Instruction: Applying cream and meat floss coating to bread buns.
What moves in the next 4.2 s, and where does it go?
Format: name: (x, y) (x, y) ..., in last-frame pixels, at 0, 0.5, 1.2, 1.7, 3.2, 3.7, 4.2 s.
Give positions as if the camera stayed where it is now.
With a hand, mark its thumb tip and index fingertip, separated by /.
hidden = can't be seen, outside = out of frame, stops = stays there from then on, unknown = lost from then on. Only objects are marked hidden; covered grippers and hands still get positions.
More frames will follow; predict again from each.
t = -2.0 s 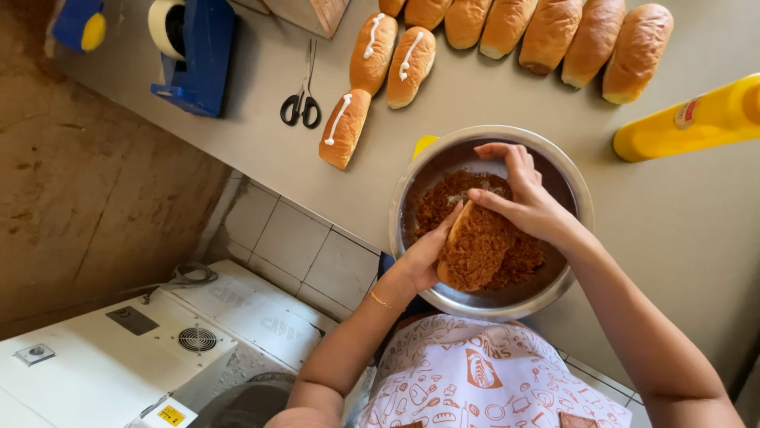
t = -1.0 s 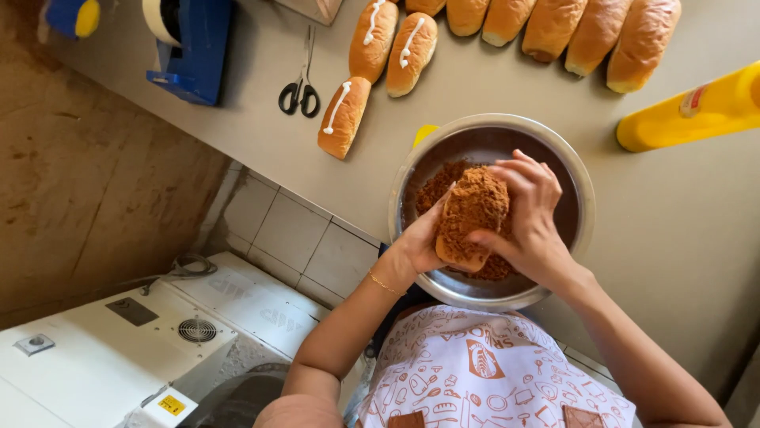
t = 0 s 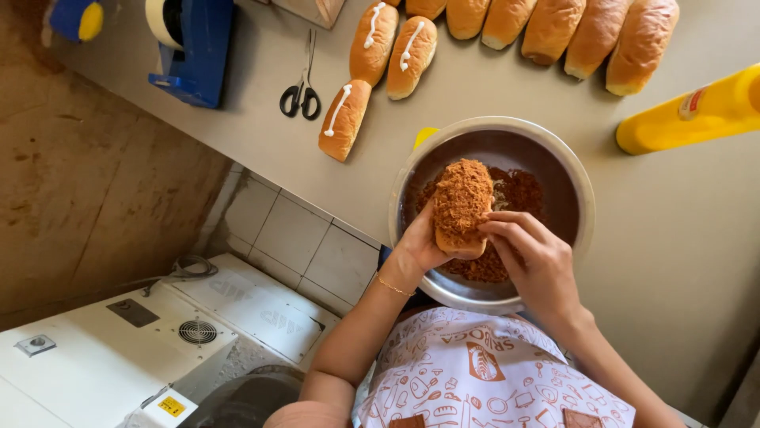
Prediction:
floss-coated bun: (463, 208) (464, 206) (463, 209) (465, 208) (476, 202) (493, 207) (487, 207)
left hand: (445, 179)/(482, 195) (441, 177)/(479, 192) (437, 174)/(476, 192) (439, 175)/(477, 196) (430, 188)/(460, 178) (434, 205)/(454, 166) (436, 205)/(453, 163)
right hand: (489, 236)/(479, 231) (491, 238)/(486, 233) (489, 231)/(490, 227) (483, 236)/(488, 234) (469, 267)/(527, 229) (479, 257)/(554, 221) (470, 257)/(538, 219)

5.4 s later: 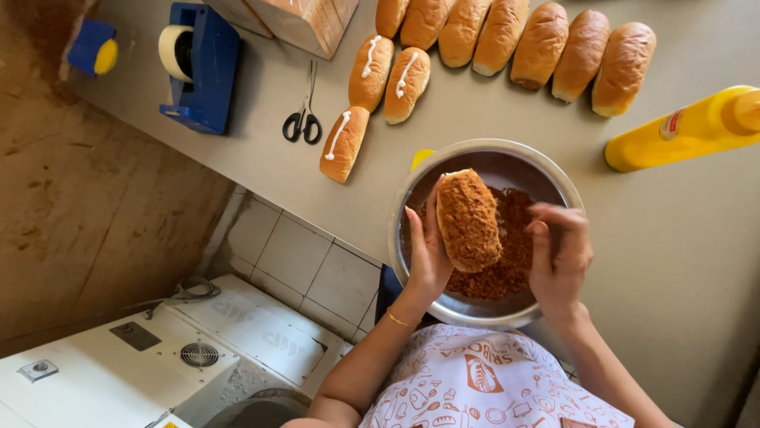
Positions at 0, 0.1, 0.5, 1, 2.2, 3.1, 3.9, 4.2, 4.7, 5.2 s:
floss-coated bun: (469, 220) (470, 219) (476, 219) (494, 221) (457, 213) (465, 212) (467, 214) (474, 216) (482, 223) (568, 254)
metal baking tray: hidden hidden hidden hidden outside (745, 283) (719, 322) stops
left hand: (401, 210)/(438, 180) (399, 209)/(437, 180) (412, 215)/(437, 184) (446, 228)/(450, 185) (419, 211)/(448, 199) (429, 207)/(461, 198) (429, 210)/(455, 198) (436, 213)/(464, 203) (465, 224)/(450, 183) (522, 244)/(546, 211)
right hand: (537, 224)/(540, 211) (533, 236)/(571, 200) (466, 272)/(547, 225) (487, 273)/(575, 228) outside/(759, 363) (662, 320)/(669, 319) (548, 265)/(594, 233) (461, 269)/(546, 227) (469, 272)/(549, 235) (537, 301)/(637, 286)

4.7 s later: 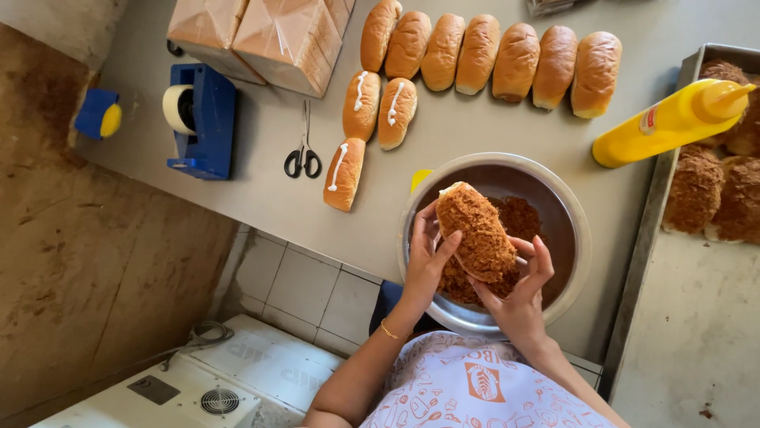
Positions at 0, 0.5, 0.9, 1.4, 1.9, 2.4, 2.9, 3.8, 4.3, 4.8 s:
floss-coated bun: (477, 232) (563, 254) outside outside outside outside outside hidden hidden hidden
bun with cream: (344, 174) (344, 174) (344, 174) (344, 174) (344, 174) (344, 174) (344, 174) (344, 174) (375, 189) (355, 233)
steel bowl of meat floss: (494, 245) (494, 245) (494, 245) (494, 245) (494, 245) (494, 245) (494, 245) (505, 258) (533, 248) (533, 248)
left hand: (461, 234)/(443, 197) (517, 248)/(537, 214) (739, 321)/(754, 293) outside outside outside outside (400, 250)/(389, 222) (348, 215)/(340, 199) (354, 220)/(381, 225)
right hand: (471, 280)/(543, 237) (540, 302)/(633, 278) (691, 362)/outside (758, 356)/outside outside outside outside (445, 231)/(463, 196) (361, 220)/(411, 189) (388, 271)/(388, 185)

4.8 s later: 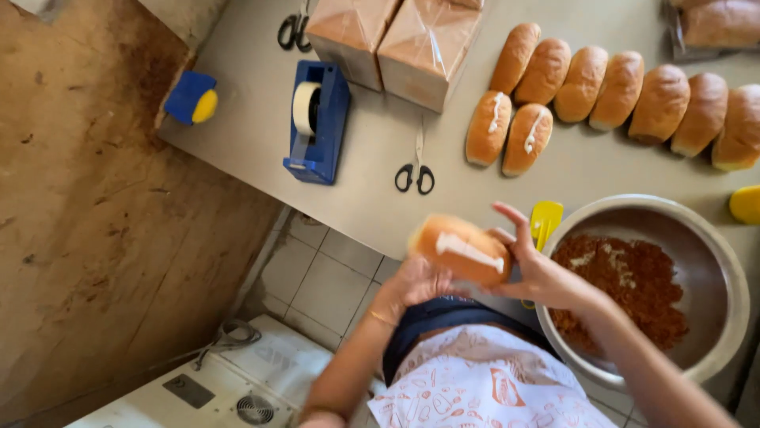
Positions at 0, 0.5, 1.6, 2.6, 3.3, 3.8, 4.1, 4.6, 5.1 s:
bun with cream: (461, 251) (411, 248) (396, 245) (401, 252) (398, 260) (394, 254) (398, 239) (387, 243) (382, 251)
yellow spatula: (543, 234) (533, 230) (498, 232) (453, 247) (453, 250) (475, 272) (452, 256) (454, 279) (456, 245)
left hand: (442, 234)/(467, 242) (387, 215)/(440, 228) (366, 232)/(394, 218) (368, 234)/(395, 209) (365, 244)/(389, 211) (383, 246)/(404, 220) (367, 222)/(403, 215) (354, 227)/(376, 202) (347, 234)/(370, 201)
right hand: (488, 295)/(499, 205) (521, 239)/(523, 229) (464, 250)/(473, 231) (497, 255)/(462, 238) (499, 257)/(456, 243) (516, 270)/(472, 255) (493, 259)/(448, 250) (488, 280)/(444, 267) (498, 253)/(450, 240)

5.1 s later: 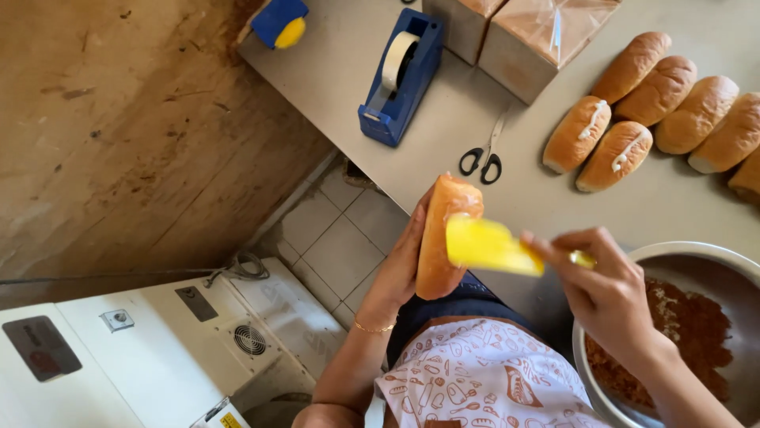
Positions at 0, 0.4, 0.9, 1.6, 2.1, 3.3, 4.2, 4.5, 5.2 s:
bun with cream: (449, 237) (450, 241) (447, 236) (454, 229) (454, 233) (444, 240) (438, 241) (437, 243) (428, 245)
yellow spatula: (522, 253) (515, 243) (514, 235) (521, 256) (507, 267) (551, 234) (561, 227) (539, 234) (543, 233)
left hand: (419, 209)/(446, 182) (421, 217)/(451, 188) (420, 205)/(453, 204) (436, 202)/(469, 212) (437, 206)/(469, 218) (435, 209)/(461, 196) (430, 208)/(457, 200) (431, 211)/(458, 199) (425, 218)/(449, 231)
right hand: (566, 274)/(525, 247) (564, 265)/(518, 237) (539, 257)/(513, 233) (543, 246)/(526, 240) (533, 259)/(513, 248) (581, 241)/(538, 221) (574, 244)/(586, 227) (575, 209)/(523, 220) (551, 231)/(558, 223)

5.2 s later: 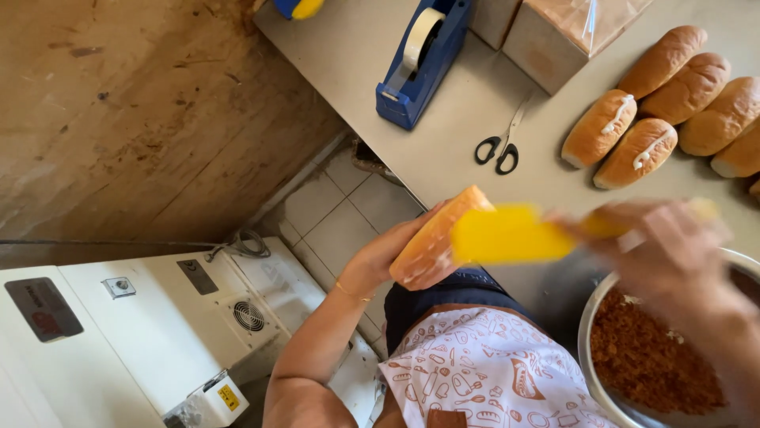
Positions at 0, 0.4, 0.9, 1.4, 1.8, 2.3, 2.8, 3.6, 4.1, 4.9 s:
bun with cream: (441, 238) (440, 235) (437, 233) (444, 235) (454, 234) (445, 253) (420, 242) (495, 265) (534, 289) (528, 285)
yellow spatula: (564, 233) (601, 206) (604, 207) (569, 218) (511, 255) (556, 244) (614, 201) (514, 201) stops
steel bowl of meat floss: (684, 347) (684, 347) (684, 347) (684, 347) (684, 347) (684, 347) (684, 347) (684, 347) (653, 326) (625, 310)
left hand: (439, 210)/(462, 225) (442, 212)/(464, 226) (433, 219)/(464, 214) (441, 217)/(462, 213) (449, 211)/(470, 214) (447, 222)/(469, 226) (428, 227)/(453, 221) (499, 250)/(510, 220) (530, 271)/(543, 243) (509, 259)/(538, 247)
right hand: (571, 232)/(578, 225) (628, 215)/(602, 198) (632, 212)/(602, 195) (568, 210)/(597, 205) (540, 254)/(511, 237) (567, 242)/(582, 235) (610, 245)/(604, 217) (690, 319)/(678, 288) (728, 346)/outside (575, 335)/(566, 322)

